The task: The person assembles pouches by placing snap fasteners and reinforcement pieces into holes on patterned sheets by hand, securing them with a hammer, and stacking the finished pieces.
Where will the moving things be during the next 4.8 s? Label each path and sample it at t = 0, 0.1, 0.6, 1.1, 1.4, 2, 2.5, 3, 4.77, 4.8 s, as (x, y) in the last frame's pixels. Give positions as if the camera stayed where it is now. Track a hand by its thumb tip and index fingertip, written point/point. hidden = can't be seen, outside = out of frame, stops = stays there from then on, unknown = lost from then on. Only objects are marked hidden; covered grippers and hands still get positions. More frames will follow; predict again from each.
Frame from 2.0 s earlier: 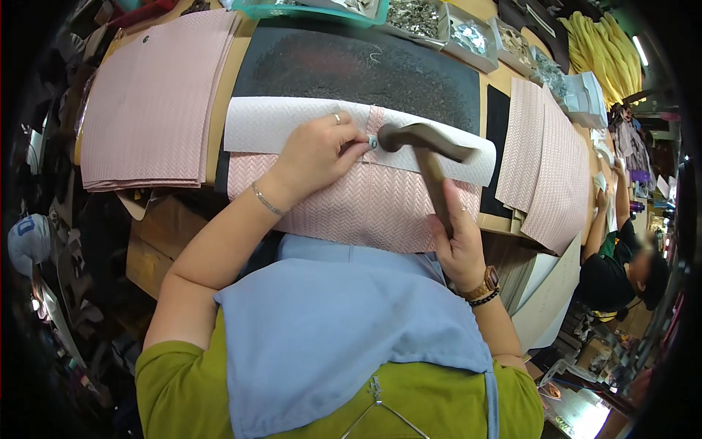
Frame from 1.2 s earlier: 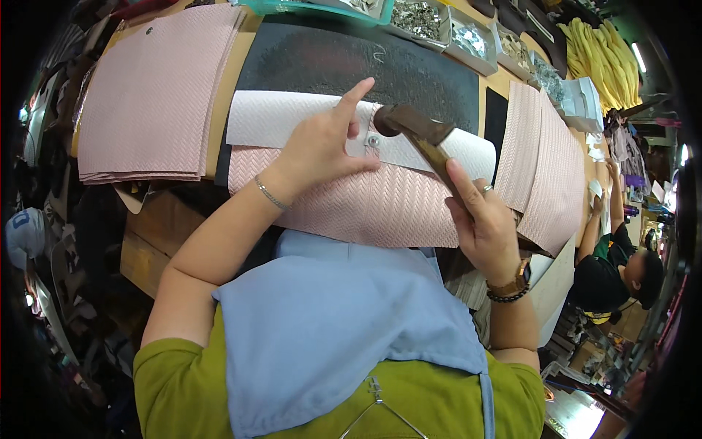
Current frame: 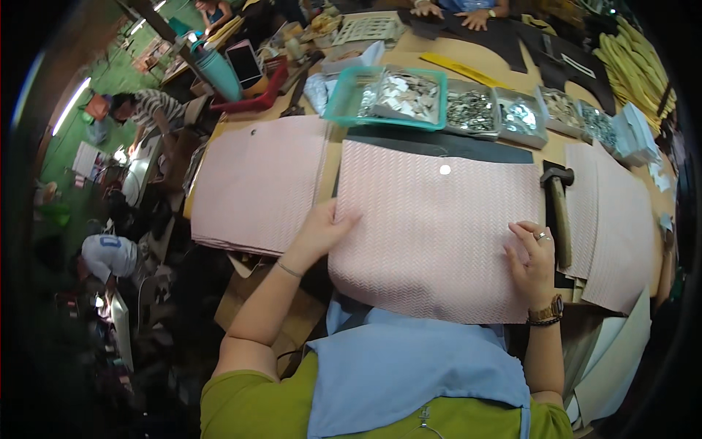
pink patterned sheet: (434, 233) (423, 226) (249, 192) (262, 181) stops
pink patterned sheet: (622, 230) (622, 230) (622, 230) (619, 221) (577, 242) (436, 236) (435, 231) stops
left hand: (359, 212)/(356, 208) (339, 207)/(338, 206) (229, 190)/(201, 170) (270, 178)/(236, 170) (355, 183)/(368, 179) (356, 209)/(356, 188) (354, 186)/(343, 155) (455, 118)/(456, 113) (432, 165)/(429, 152) (433, 164)/(431, 151)
right hand: (509, 247)/(514, 226) (505, 245)/(509, 224) (597, 231)/(612, 216) (602, 231)/(611, 224) (562, 230)/(555, 217) (484, 240)/(496, 210) (446, 173)/(448, 154) (450, 171)/(452, 160) (445, 177)/(443, 164) (445, 176)/(443, 164)

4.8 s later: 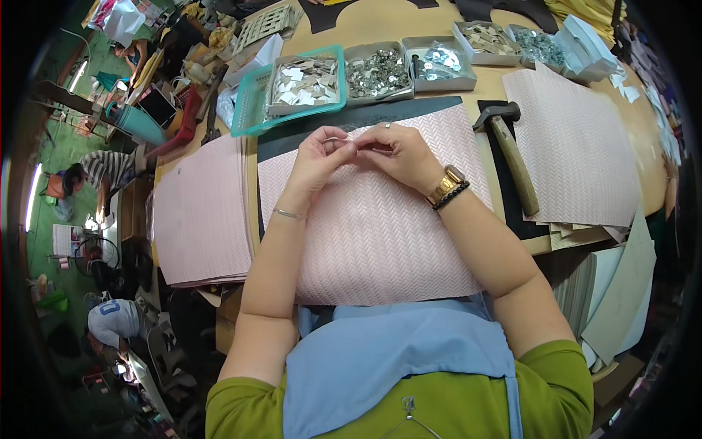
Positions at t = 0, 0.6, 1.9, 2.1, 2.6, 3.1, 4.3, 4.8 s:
pink patterned sheet: (373, 214) (374, 210) (373, 215) (374, 231) (378, 246) (381, 244) (373, 244) (376, 248)
metal snap fastener: (351, 140) (364, 135) (365, 148) hidden hidden hidden hidden hidden
left hand: (351, 144)/(347, 130) (348, 141)/(344, 138) (353, 157)/(355, 149) (348, 191)/(353, 185) (374, 229)/(369, 222) (376, 222)/(372, 222) (380, 221)/(374, 220) (370, 220)/(373, 212)
right hand: (364, 154)/(358, 142) (369, 142)/(366, 131) (368, 152)/(371, 142) (379, 176)/(382, 178) (393, 244)/(389, 238) (425, 52)/(426, 48) (327, 69)/(326, 64) (385, 217)/(381, 209)

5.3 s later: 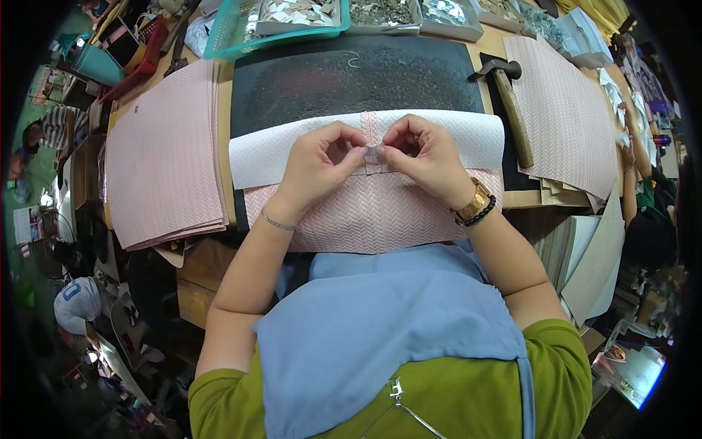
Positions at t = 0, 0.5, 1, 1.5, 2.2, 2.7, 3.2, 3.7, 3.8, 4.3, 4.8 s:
wooden-handled hammer: (511, 108) (511, 108) (511, 108) (511, 108) (511, 108) (511, 108) (511, 108) (511, 108) (511, 108) (513, 98) (520, 143)
left hand: (362, 151)/(363, 145) (363, 158)/(358, 147) (366, 155)/(360, 136) (363, 152)/(357, 133) (377, 155)/(371, 151) (377, 156)/(371, 151) (379, 162)/(371, 133) (374, 160)/(365, 144) (373, 161)/(369, 148) (367, 153)/(367, 148) (373, 158)/(373, 149)
right hand: (381, 150)/(386, 144) (382, 153)/(388, 147) (382, 153)/(383, 142) (383, 149)/(387, 137) (443, 8)/(447, 5) (438, 12)/(441, 11) (389, 140)/(381, 130) (408, 132)/(405, 124) (470, 96)/(470, 88) (514, 116)/(523, 106) (505, 182)/(507, 151)

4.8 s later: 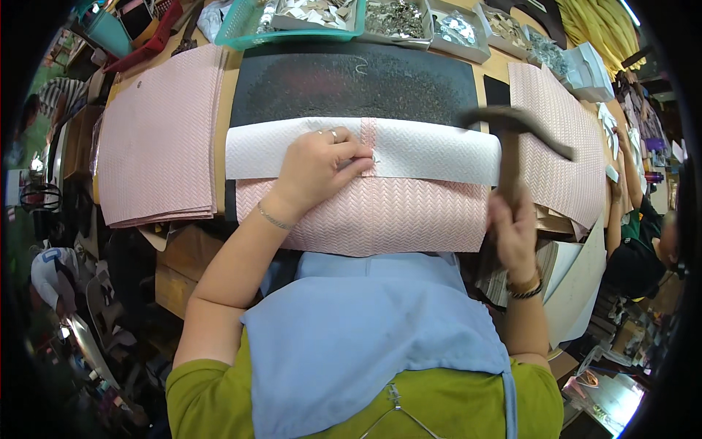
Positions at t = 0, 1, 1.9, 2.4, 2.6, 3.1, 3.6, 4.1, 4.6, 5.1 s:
wooden-handled hammer: (511, 165) (429, 175) (417, 175) (513, 121) stops
pink patterned sheet: (362, 189) (364, 188) (362, 188) (360, 188) (358, 156) (285, 139) (170, 142) (155, 132) stops
white thread: hidden hidden hidden hidden hidden hidden (377, 140) (377, 140) (395, 134) (311, 146)
metal snap fastener: hidden hidden hidden hidden (369, 77) (333, 54) (153, 87) (141, 81) stops
left hand: (367, 164)/(368, 154) (364, 163)/(363, 154) (373, 179)/(354, 88) (279, 136)/(294, 97) (239, 98)/(237, 89) (187, 138)/(189, 105) (151, 141)/(127, 139) (149, 118)/(130, 102) (382, 142)/(378, 116) (286, 102)/(290, 125)
right hand: (493, 200)/(498, 172) (445, 215)/(439, 173) (438, 211)/(430, 165) (534, 139)/(545, 119) (501, 152)/(516, 130) (500, 149)/(507, 131) (541, 157)/(561, 137) (540, 142)/(548, 129) (534, 147)/(556, 136) (558, 142)/(559, 145)

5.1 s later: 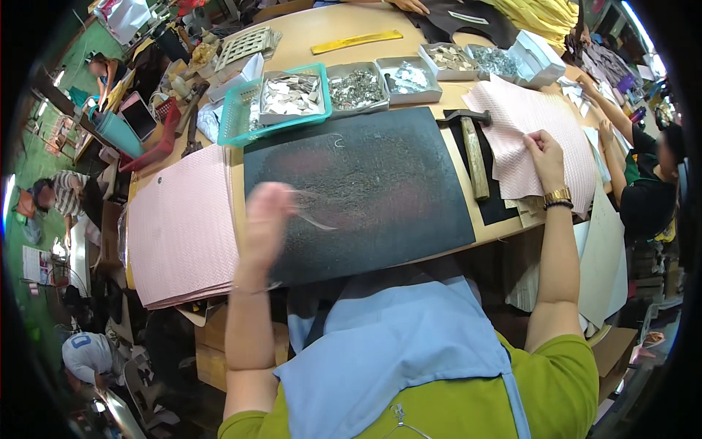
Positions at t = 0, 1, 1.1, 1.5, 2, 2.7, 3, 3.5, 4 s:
pink patterned sheet: (540, 140) (390, 207) (396, 204) (407, 202) (378, 207) (353, 223) stops
left hand: (282, 187)/(290, 204) (294, 189)/(313, 183) (284, 175)/(309, 172) (336, 165)/(365, 167) (283, 184)/(282, 183) (321, 104)/(316, 90) (348, 102)/(350, 92) (358, 103)/(357, 96) (357, 92)/(358, 85)
right hand: (526, 136)/(529, 138) (426, 189)/(434, 175) (455, 169)/(465, 156) (458, 160)/(472, 142) (462, 167)/(471, 134) (395, 170)/(395, 153) (395, 163)/(397, 156) (397, 160)/(399, 154) (398, 158)/(397, 149)

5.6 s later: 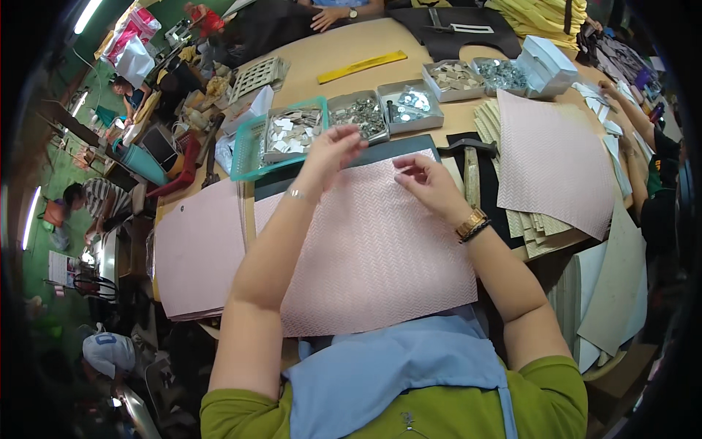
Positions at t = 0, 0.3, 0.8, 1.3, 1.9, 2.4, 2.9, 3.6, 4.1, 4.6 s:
metal snap fastener: (363, 136) (350, 203) (330, 192) (339, 174) (344, 178) (344, 176) (339, 181) (344, 173) (340, 181) (334, 184)
left hand: (356, 133)/(356, 127) (348, 202)/(354, 193) (321, 193)/(330, 188) (334, 175)/(341, 177) (328, 177)/(324, 171) (328, 172)/(329, 172) (329, 173)/(329, 173) (330, 180)/(329, 177) stops
right hand: (396, 177)/(395, 165) (357, 205)/(351, 194) (332, 198)/(325, 185) (344, 183)/(339, 171) (347, 183)/(345, 175) (347, 179)/(347, 173) (343, 185)/(343, 177) (346, 179)/(347, 173) (344, 183)/(344, 177) (341, 188)/(338, 180)

